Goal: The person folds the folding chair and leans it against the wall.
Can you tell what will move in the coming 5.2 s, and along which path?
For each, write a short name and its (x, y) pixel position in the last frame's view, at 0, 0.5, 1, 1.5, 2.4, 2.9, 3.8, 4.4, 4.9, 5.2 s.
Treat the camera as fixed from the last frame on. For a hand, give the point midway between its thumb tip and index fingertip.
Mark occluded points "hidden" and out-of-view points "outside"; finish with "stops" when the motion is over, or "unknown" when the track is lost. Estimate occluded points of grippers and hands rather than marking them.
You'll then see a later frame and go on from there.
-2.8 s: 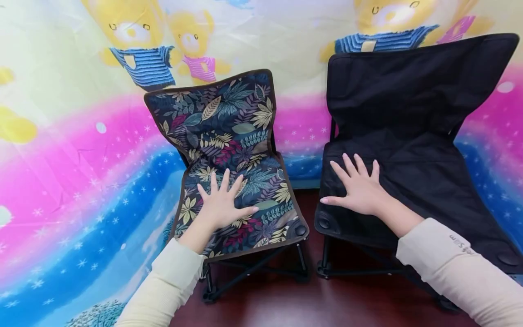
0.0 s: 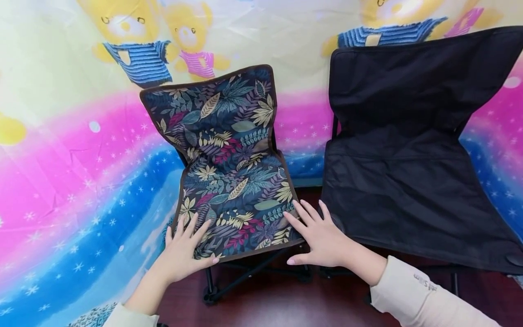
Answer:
left hand: (216, 239) (213, 246) (202, 252) (188, 254) (180, 259) (184, 255) (185, 249) (188, 247) (188, 243) (190, 242)
right hand: (288, 236) (291, 243) (299, 240) (304, 236) (309, 233) (306, 234) (303, 233) (302, 230) (300, 227) (299, 225)

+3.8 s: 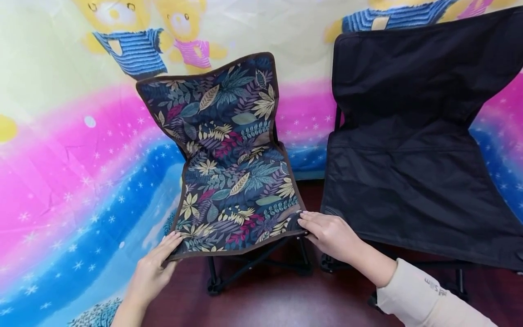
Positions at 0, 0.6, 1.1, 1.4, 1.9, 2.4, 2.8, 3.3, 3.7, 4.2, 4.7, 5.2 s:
left hand: (183, 247) (186, 244) (186, 241) (188, 239) (189, 233) (187, 231) (189, 230) (189, 228) (189, 225) (193, 221) (196, 218) (199, 215)
right hand: (306, 230) (305, 227) (302, 224) (302, 222) (298, 219) (296, 216) (294, 217) (292, 217) (289, 214) (287, 211) (285, 208) unknown

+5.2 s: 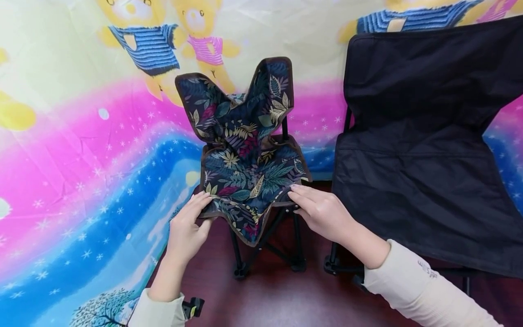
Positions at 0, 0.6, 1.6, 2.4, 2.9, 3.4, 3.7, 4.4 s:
left hand: (215, 207) (220, 204) (224, 201) (229, 197) (233, 194) (234, 193) (234, 193) (238, 191)

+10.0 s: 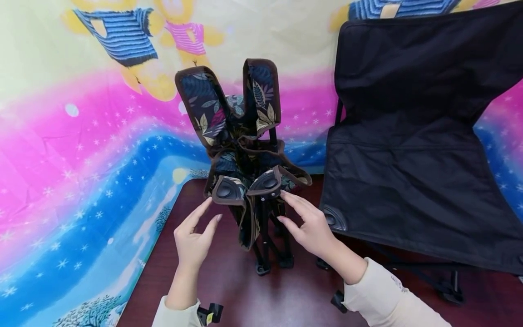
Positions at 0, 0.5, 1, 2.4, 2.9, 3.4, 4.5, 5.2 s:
leaf-patterned folding chair: (248, 161) (248, 161) (248, 161) (248, 161) (248, 161) (248, 161) (247, 158) (247, 150)
left hand: (217, 208) (227, 223) (235, 235) (253, 247) (254, 246) (256, 243) (254, 238) (253, 228)
right hand: (282, 206) (283, 214) (284, 223) (289, 231) (290, 233) (289, 232) (285, 230) (283, 217)

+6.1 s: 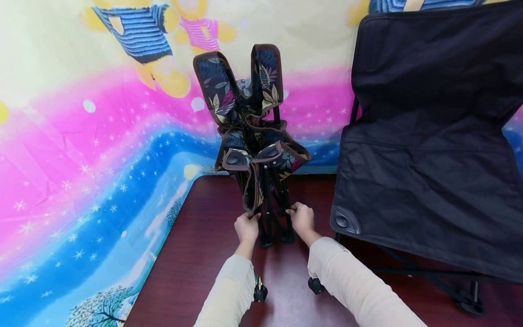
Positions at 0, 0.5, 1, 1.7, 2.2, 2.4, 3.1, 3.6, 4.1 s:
left hand: (261, 216) (257, 208) (258, 209) (259, 203) (260, 202) (261, 207) (263, 217) stops

